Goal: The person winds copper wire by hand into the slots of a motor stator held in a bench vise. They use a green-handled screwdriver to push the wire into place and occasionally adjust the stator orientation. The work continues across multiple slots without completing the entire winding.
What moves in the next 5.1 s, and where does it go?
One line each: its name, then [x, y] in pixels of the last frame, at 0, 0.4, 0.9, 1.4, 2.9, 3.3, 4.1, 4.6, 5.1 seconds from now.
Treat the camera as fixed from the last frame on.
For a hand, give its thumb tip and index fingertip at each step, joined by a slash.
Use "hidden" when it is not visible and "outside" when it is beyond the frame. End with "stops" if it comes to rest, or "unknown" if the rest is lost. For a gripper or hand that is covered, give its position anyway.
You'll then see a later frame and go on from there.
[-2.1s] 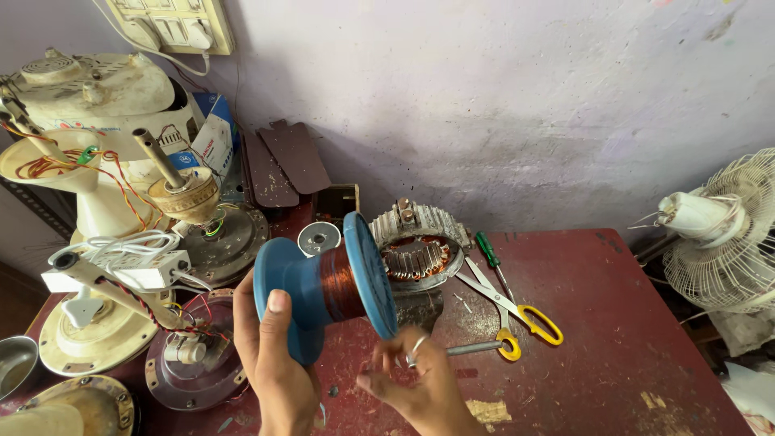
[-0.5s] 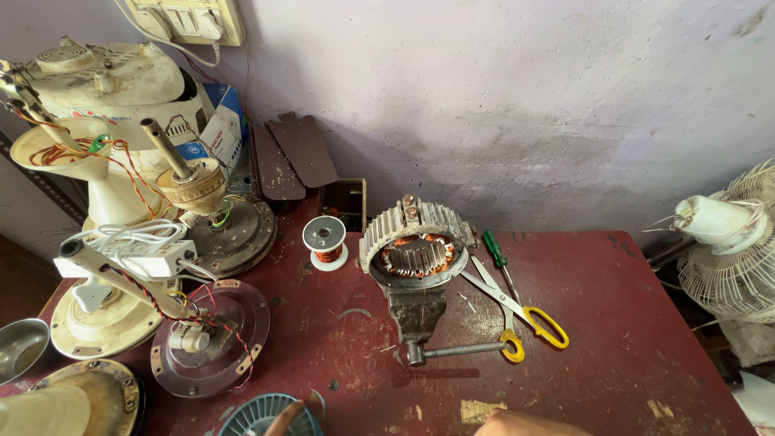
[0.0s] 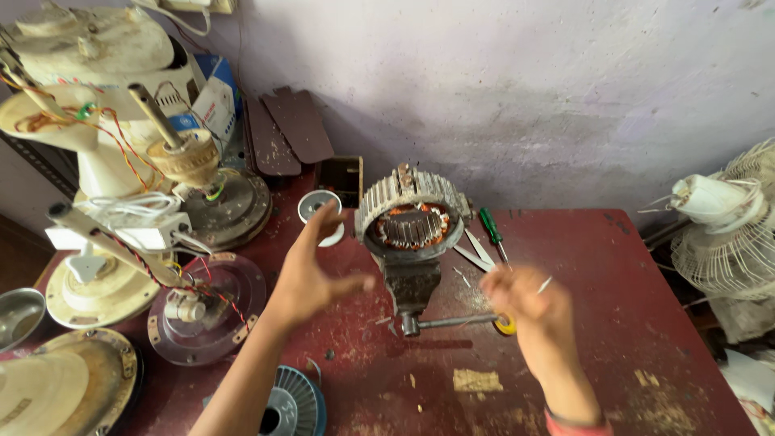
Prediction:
strand of copper wire: hidden hidden hidden hidden hidden hidden [402, 273] [412, 259] [423, 283]
left hand: [371, 291]/[335, 207] [406, 253]/[385, 203] [409, 250]/[393, 215] [409, 253]/[399, 222] stops
right hand: [494, 305]/[490, 291] [551, 265]/[577, 266] [419, 243]/[427, 205] [415, 249]/[420, 219] outside [503, 312]/[504, 302] [418, 262]/[417, 259] [418, 255]/[415, 254] [430, 319]/[424, 331]

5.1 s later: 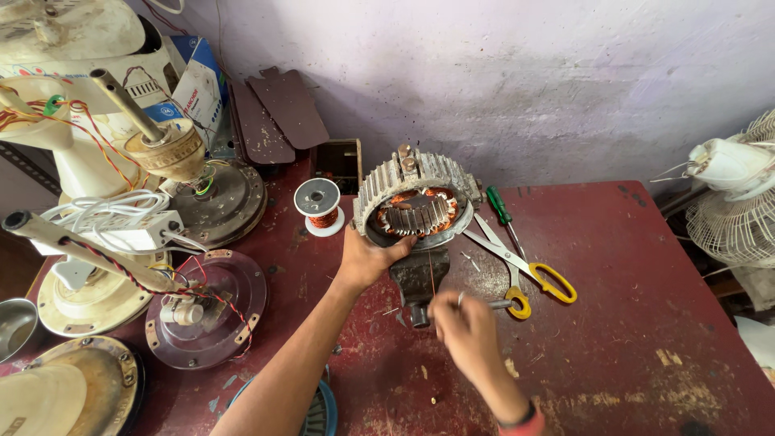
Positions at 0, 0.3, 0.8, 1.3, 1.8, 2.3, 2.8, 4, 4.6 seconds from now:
strand of copper wire: [431, 274] [429, 298] [413, 278] [393, 256] [421, 277] [429, 256] [415, 238] [414, 239] [409, 215]
left hand: [415, 242]/[403, 211] [415, 244]/[403, 211] [389, 250]/[366, 195] [372, 266]/[375, 252] [408, 287]/[430, 255] [418, 270]/[421, 257] [409, 249]/[405, 247] [407, 250]/[404, 248] [347, 238]/[353, 249]
right hand: [439, 311]/[434, 324] [440, 397]/[440, 408] [522, 334]/[534, 324] [409, 259]/[416, 259] [426, 283]/[433, 283] [440, 260]/[442, 256] [420, 229]/[425, 221] [420, 252]/[417, 233] [423, 234]/[415, 211]

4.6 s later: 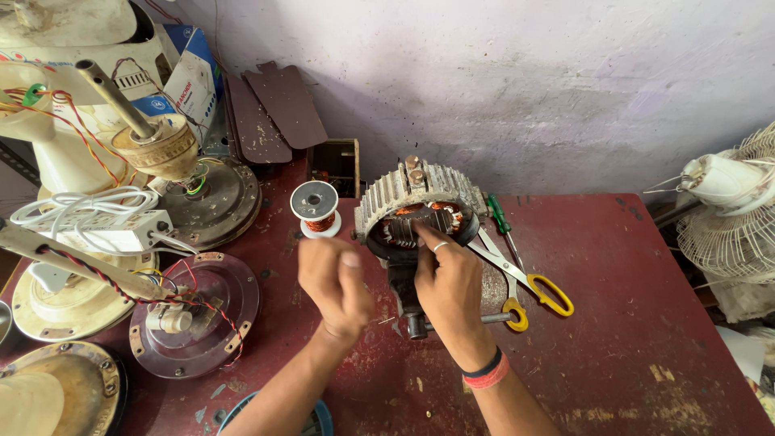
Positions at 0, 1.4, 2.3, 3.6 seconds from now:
strand of copper wire: [413, 225] [431, 263] [432, 273] [432, 295]
left hand: [347, 250]/[353, 260] [354, 181]/[396, 200] [333, 217]/[369, 166] [420, 254]/[402, 217]
right hand: [426, 245]/[418, 221] [430, 276]/[439, 257] [434, 301]/[439, 288] [435, 328]/[435, 316]

